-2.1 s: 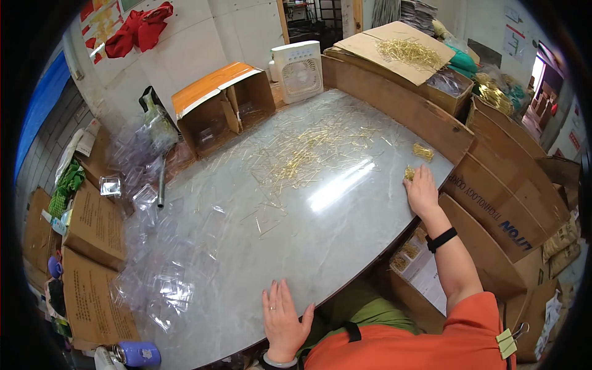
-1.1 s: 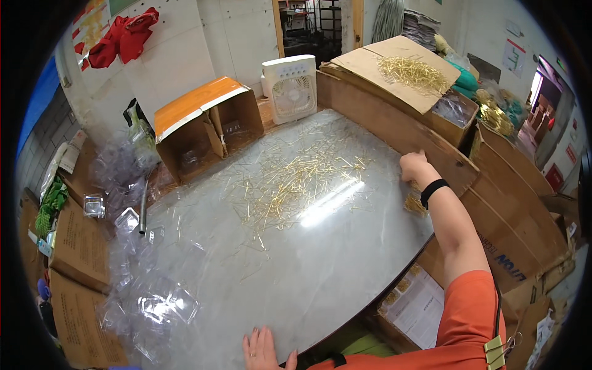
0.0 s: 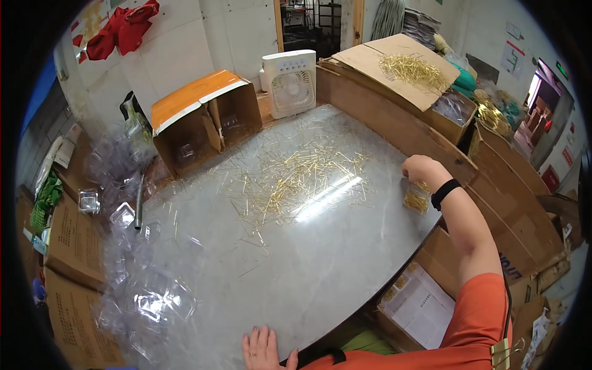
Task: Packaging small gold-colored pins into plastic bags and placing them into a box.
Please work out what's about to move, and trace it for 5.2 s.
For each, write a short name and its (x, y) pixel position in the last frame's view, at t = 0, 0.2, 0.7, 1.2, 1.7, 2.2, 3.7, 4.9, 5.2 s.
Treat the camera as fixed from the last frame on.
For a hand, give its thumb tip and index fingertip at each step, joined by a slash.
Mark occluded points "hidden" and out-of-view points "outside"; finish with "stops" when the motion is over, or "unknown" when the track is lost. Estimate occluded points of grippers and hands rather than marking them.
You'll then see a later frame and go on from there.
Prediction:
bunch of gold pins: (284, 187) (284, 187) (284, 187) (284, 187) (284, 187) (284, 187) (267, 287) (275, 320) (275, 316)
left hand: (293, 351)/(272, 330) (292, 350)/(273, 331) (292, 350)/(272, 331) (292, 350)/(273, 331) (293, 349)/(274, 332) (299, 345)/(276, 329) (290, 342)/(261, 318) (278, 341)/(252, 322) (279, 340)/(251, 321)
right hand: (414, 179)/(406, 176) (412, 180)/(403, 177) (413, 184)/(405, 182) (410, 171)/(403, 170) (366, 179)/(365, 177) (323, 250)/(318, 223) (299, 307)/(293, 277) (269, 316)/(256, 309) (272, 296)/(261, 290)

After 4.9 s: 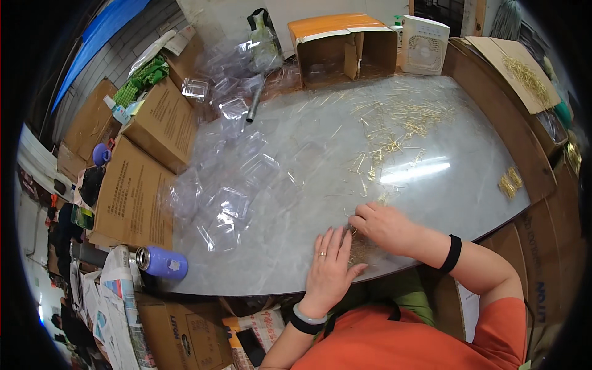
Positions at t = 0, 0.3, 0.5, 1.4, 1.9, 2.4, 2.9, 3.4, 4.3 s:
bunch of gold pins: (358, 246) (362, 241) (362, 241) (359, 243) (359, 243) (361, 250) (351, 256) (354, 252) (366, 248)
right hand: (363, 235)/(353, 224) (377, 215)/(368, 206) (375, 219)/(363, 210) (377, 206)/(372, 197) (398, 208)/(399, 201) (368, 246)/(377, 215) (365, 274)/(357, 237) (362, 261)/(357, 233) (376, 252)/(368, 219)

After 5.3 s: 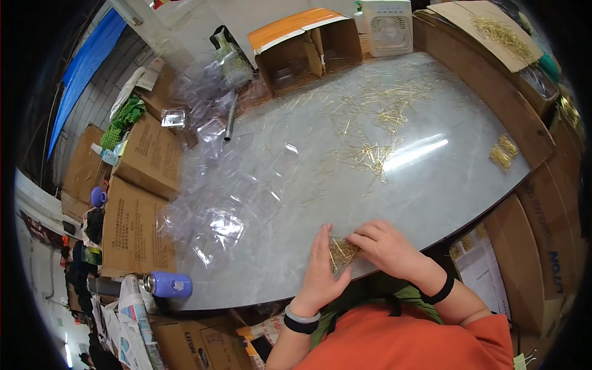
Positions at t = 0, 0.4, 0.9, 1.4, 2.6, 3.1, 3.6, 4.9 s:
left hand: (351, 266)/(328, 227) (332, 281)/(312, 258) (339, 279)/(336, 258) (342, 260)/(330, 231) (332, 270)/(319, 259) (339, 265)/(331, 254) (337, 265)/(324, 240) (349, 274)/(331, 232)
right hand: (359, 258)/(351, 237) (356, 260)/(349, 238) (352, 247)/(341, 229) (351, 270)/(341, 236) (357, 257)/(345, 236) (362, 252)/(346, 231) (364, 261)/(347, 249) (361, 262)/(348, 226)

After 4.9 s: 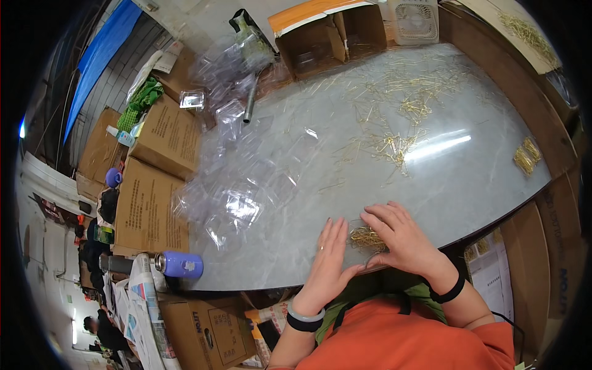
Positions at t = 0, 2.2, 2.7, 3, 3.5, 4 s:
bunch of gold pins: (365, 238) (377, 229) (370, 239) (373, 238) (365, 243) (357, 246)
left hand: (361, 266)/(347, 222) (372, 250)/(366, 220) (369, 251)/(360, 222) (368, 251)/(365, 224) (367, 254)/(354, 217) (348, 266)/(340, 254)
right hand: (374, 255)/(364, 216) (396, 231)/(386, 205) (377, 250)/(370, 221) (375, 251)/(376, 217) (373, 251)/(366, 229) (371, 254)/(364, 231)

